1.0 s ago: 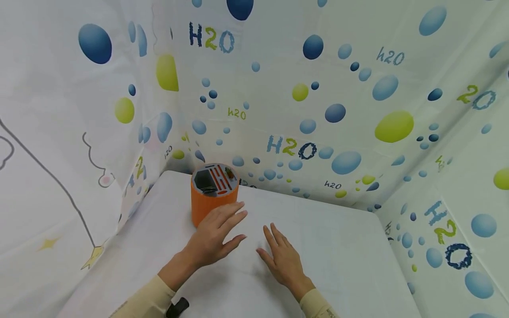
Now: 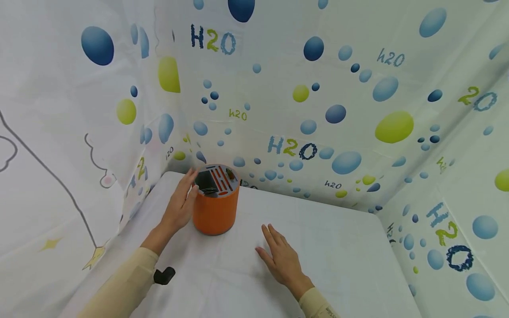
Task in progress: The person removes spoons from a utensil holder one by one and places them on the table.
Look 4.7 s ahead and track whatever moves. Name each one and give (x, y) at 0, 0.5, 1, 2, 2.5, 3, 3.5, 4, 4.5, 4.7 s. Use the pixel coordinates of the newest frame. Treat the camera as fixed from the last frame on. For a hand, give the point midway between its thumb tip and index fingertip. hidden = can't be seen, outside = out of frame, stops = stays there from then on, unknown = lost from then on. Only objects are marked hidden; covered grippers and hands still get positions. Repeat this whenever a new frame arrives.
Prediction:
right hand: (254, 236) (246, 220) (240, 201) (222, 179) (216, 175) (219, 174) (222, 174) (221, 174) (221, 170) (225, 167)

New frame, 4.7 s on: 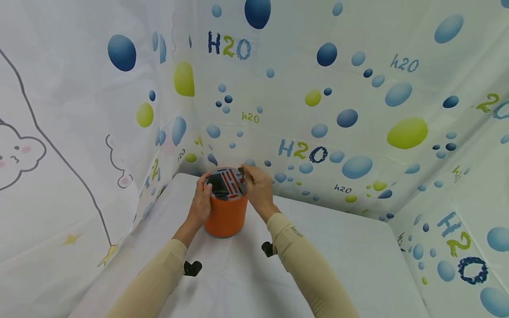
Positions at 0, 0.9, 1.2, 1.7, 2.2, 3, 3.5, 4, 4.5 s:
gold spoon with dark green handle: (242, 175) (244, 173) (245, 173) (245, 172) (247, 172) (250, 172) (255, 178) (255, 186) (257, 195)
right hand: (236, 168) (240, 162) (242, 161) (245, 159) (246, 157) (249, 154) (253, 156) (255, 160) (258, 166)

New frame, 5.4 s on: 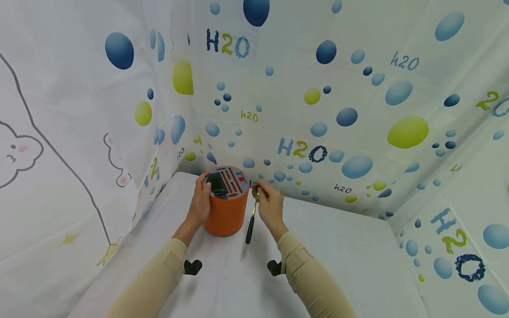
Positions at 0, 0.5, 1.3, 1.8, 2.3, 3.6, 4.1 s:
gold spoon with dark green handle: (253, 216) (252, 230) (250, 240) (251, 243) stops
right hand: (252, 185) (251, 200) (250, 210) (249, 214) (249, 216) (249, 221) (250, 222)

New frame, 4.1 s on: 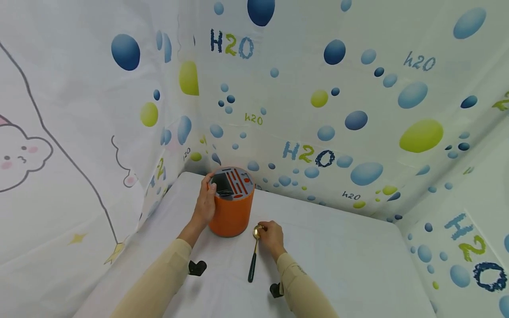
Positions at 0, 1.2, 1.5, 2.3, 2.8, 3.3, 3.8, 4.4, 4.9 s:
gold spoon with dark green handle: (254, 254) (251, 268) stops
right hand: (253, 227) (258, 210) (259, 201) (252, 192) (247, 190) (234, 187) (224, 187) (216, 192) (212, 196)

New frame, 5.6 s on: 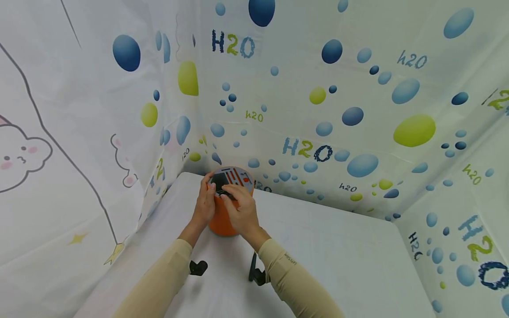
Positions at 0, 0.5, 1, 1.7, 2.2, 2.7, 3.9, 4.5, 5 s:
silver metal spoon: (226, 193) (226, 194) (227, 194) (226, 194) (226, 193) (227, 192) (230, 189) (233, 186) (235, 184)
right hand: (216, 192) (216, 192) (216, 191) (218, 191) (221, 190) (224, 190) (230, 185) (232, 179) (235, 177)

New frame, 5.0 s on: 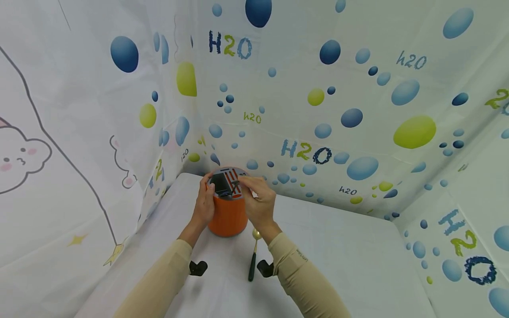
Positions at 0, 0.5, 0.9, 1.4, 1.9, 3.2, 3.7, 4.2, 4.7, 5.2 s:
silver metal spoon: (234, 188) (236, 188) (237, 187) (239, 186) (239, 185) (243, 186) (245, 186) (246, 186) (248, 184) (252, 184)
right hand: (233, 180) (236, 180) (238, 178) (241, 176) (242, 176) (248, 177) (251, 176) (253, 176) (255, 175) (259, 173)

